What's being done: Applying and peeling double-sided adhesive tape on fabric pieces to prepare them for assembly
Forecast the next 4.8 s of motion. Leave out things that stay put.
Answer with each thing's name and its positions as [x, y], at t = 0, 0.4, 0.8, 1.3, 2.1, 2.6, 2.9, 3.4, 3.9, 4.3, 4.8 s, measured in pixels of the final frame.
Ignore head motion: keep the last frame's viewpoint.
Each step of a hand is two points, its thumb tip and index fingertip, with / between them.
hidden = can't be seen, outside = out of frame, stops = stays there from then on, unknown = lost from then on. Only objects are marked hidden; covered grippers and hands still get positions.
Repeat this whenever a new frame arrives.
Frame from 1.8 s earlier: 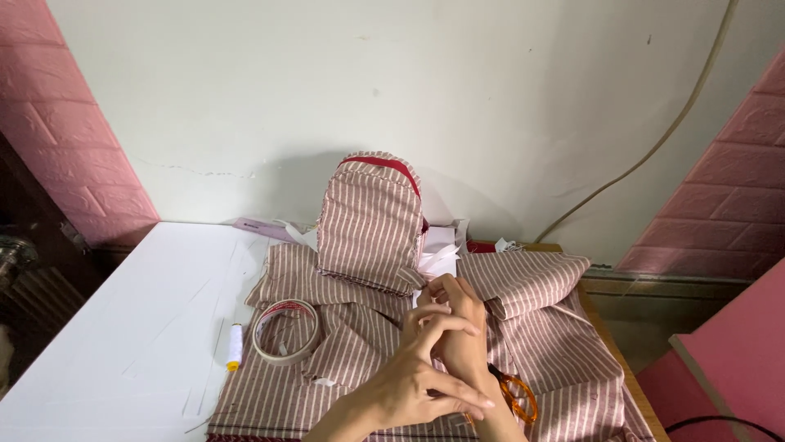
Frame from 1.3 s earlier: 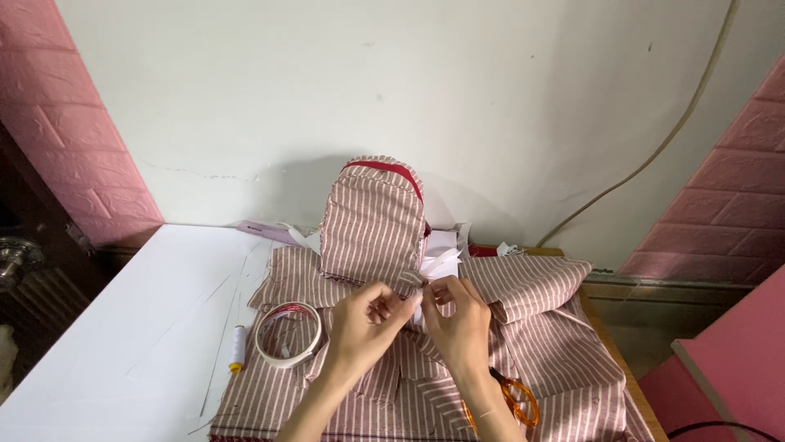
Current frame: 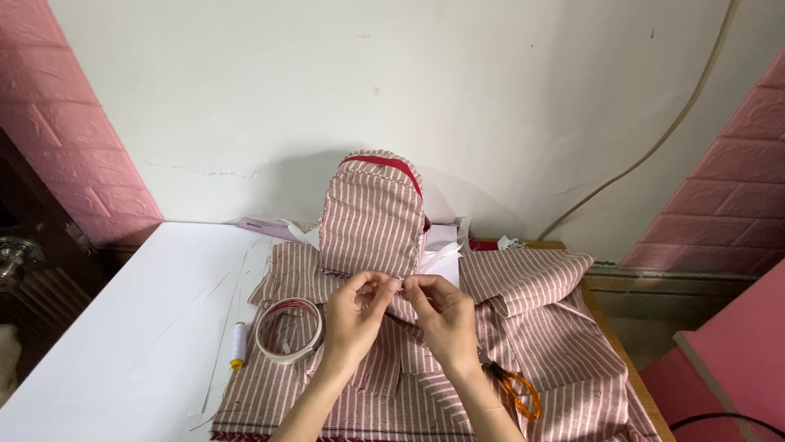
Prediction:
left hand: [397, 288]/[394, 283] [395, 295]/[396, 283] [391, 298]/[394, 288] [392, 286]/[392, 286] [394, 302]/[397, 279] [384, 301]/[394, 284] [388, 300]/[390, 284] [388, 296]/[387, 279] [398, 293]/[388, 284] [392, 295]/[391, 286] [390, 295]/[391, 290]
right hand: [406, 288]/[403, 283] [407, 298]/[410, 280] [408, 296]/[407, 284] [402, 297]/[402, 282] [405, 303]/[413, 294] [417, 302]/[422, 295] [422, 290]/[420, 279] [408, 301]/[406, 285] [416, 297]/[416, 286] [410, 300]/[403, 295] [409, 297]/[405, 283]

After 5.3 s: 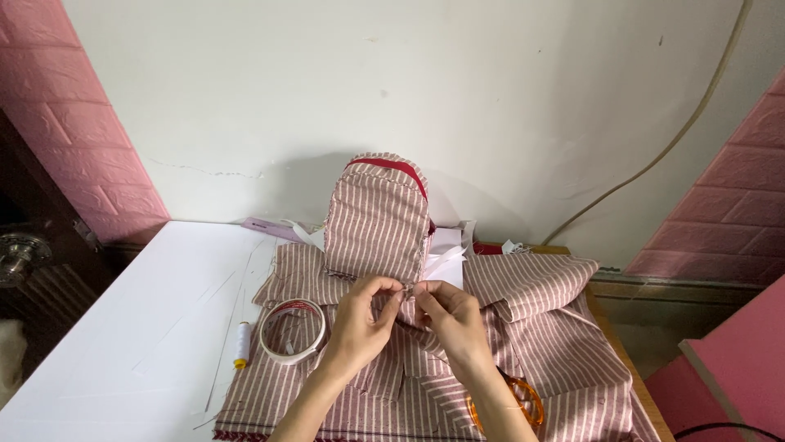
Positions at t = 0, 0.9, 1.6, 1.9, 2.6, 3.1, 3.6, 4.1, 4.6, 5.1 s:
left hand: [398, 302]/[400, 291] [377, 310]/[392, 296] [394, 308]/[408, 277] [398, 309]/[405, 301] [394, 300]/[397, 278] [404, 298]/[402, 291] [411, 300]/[407, 303] [401, 302]/[401, 297] [397, 302]/[398, 290] [404, 296]/[400, 286]
right hand: [418, 290]/[410, 296] [415, 304]/[411, 289] [408, 309]/[414, 296] [417, 302]/[422, 291] stops

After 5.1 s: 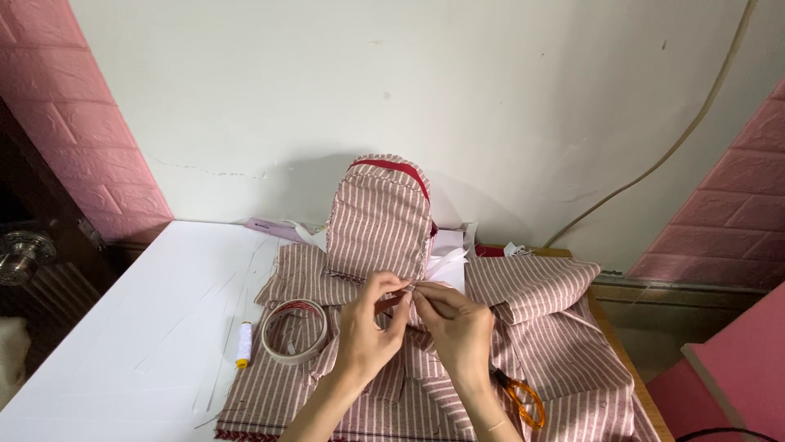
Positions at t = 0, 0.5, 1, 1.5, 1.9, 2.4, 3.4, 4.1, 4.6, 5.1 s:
left hand: [405, 298]/[402, 287] [399, 308]/[410, 275] [399, 310]/[415, 280] [394, 304]/[404, 292] [391, 296]/[393, 283] [412, 307]/[409, 294] [395, 308]/[403, 293] [392, 307]/[403, 291] stops
right hand: [415, 301]/[416, 286] [418, 302]/[422, 286] [419, 307]/[424, 294] [420, 311]/[428, 305] [416, 302]/[413, 293] [422, 298]/[416, 294] [415, 305]/[415, 289] [421, 309]/[423, 304] [433, 300]/[433, 293] [422, 302]/[420, 288]

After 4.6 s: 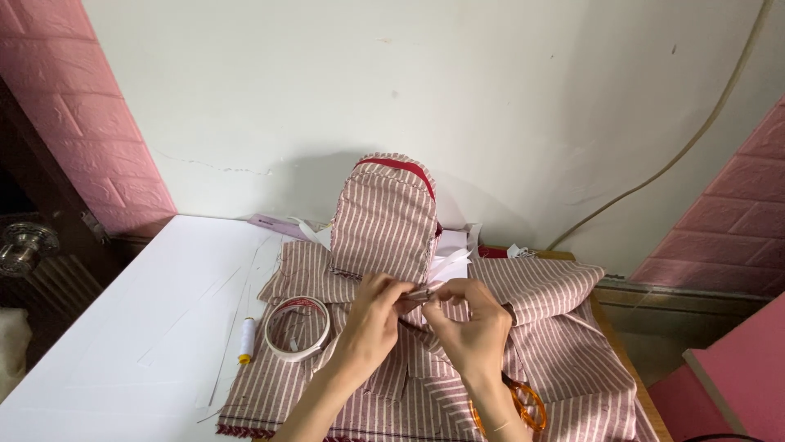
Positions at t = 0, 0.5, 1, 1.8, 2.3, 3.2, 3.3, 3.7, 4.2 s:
left hand: [395, 306]/[407, 290] [393, 301]/[402, 287] [409, 311]/[415, 298] [402, 299]/[405, 306] [406, 301]/[402, 299] [413, 303]/[406, 275] [414, 304]/[407, 279] [416, 305]/[413, 284] [396, 294]/[398, 277]
right hand: [437, 300]/[437, 293] [426, 301]/[424, 287] [435, 299]/[437, 292] [434, 299]/[433, 281] [425, 301]/[427, 296] [439, 282]/[429, 284] [441, 280]/[431, 284] [441, 284]/[431, 286] [424, 295]/[427, 281]

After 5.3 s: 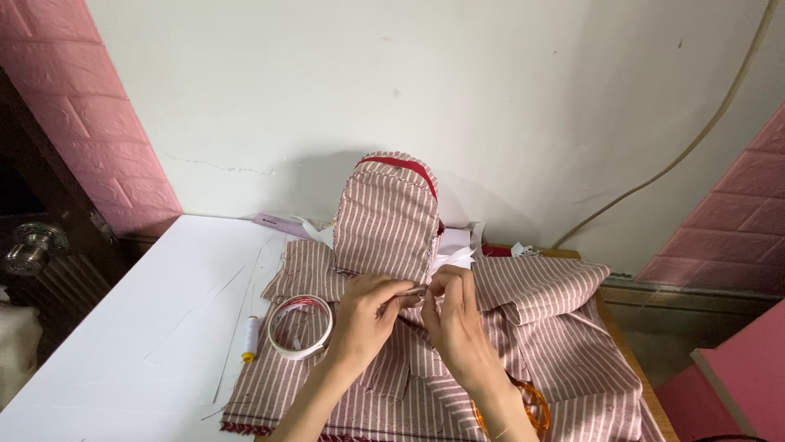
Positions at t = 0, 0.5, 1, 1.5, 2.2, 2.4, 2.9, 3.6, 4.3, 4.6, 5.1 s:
long narrow striped fabric strip: [415, 293] [414, 294] [387, 305] [407, 287] [412, 303] [414, 307] [399, 303] [393, 311] [394, 304] [398, 311] [407, 306]
left hand: [401, 299]/[410, 284] [398, 280]/[403, 269] [357, 269]/[350, 233] [324, 249]/[314, 242] [368, 266]/[366, 253] [385, 276]/[386, 259] [386, 280]/[391, 267] [388, 282]/[389, 281] [389, 272]/[390, 288] [394, 280]/[402, 285] [425, 305]/[413, 310]
right hand: [427, 301]/[436, 299] [435, 285]/[432, 267] [385, 330]/[384, 306] [439, 299]/[427, 299] [441, 299]/[445, 277] [405, 310]/[399, 294] [393, 316]/[397, 313] [387, 323]/[386, 320] [392, 319]/[385, 320] [387, 327]/[387, 322] [418, 298]/[421, 291]

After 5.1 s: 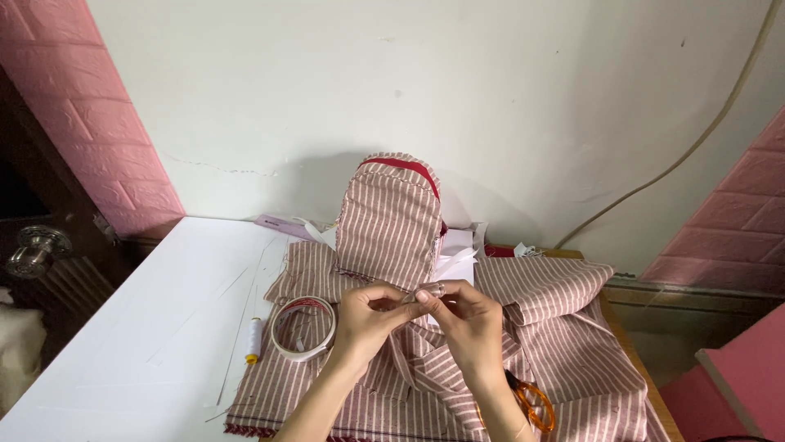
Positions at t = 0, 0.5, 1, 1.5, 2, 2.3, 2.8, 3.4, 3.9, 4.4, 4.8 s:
long narrow striped fabric strip: [410, 307] [409, 316] [415, 317] [403, 332] [412, 322] [405, 328] [399, 332] [390, 360] [391, 368] [389, 365] [388, 361]
left hand: [428, 306]/[416, 311] [426, 302]/[427, 286] [426, 310]/[425, 307] [419, 296]/[402, 299] [416, 297]/[417, 287] [412, 294]/[408, 284] [411, 289]/[413, 287] [397, 300]/[398, 289] [405, 306]/[411, 301] [404, 293]/[398, 282] [402, 299]/[404, 285]
right hand: [421, 299]/[424, 291] [423, 298]/[423, 287] [419, 299]/[425, 299] [430, 295]/[432, 281] [423, 301]/[423, 273] [421, 299]/[425, 281] [428, 298]/[420, 294] [417, 305]/[415, 291] [420, 309]/[419, 293] [416, 311]/[414, 296] [417, 314]/[412, 299]

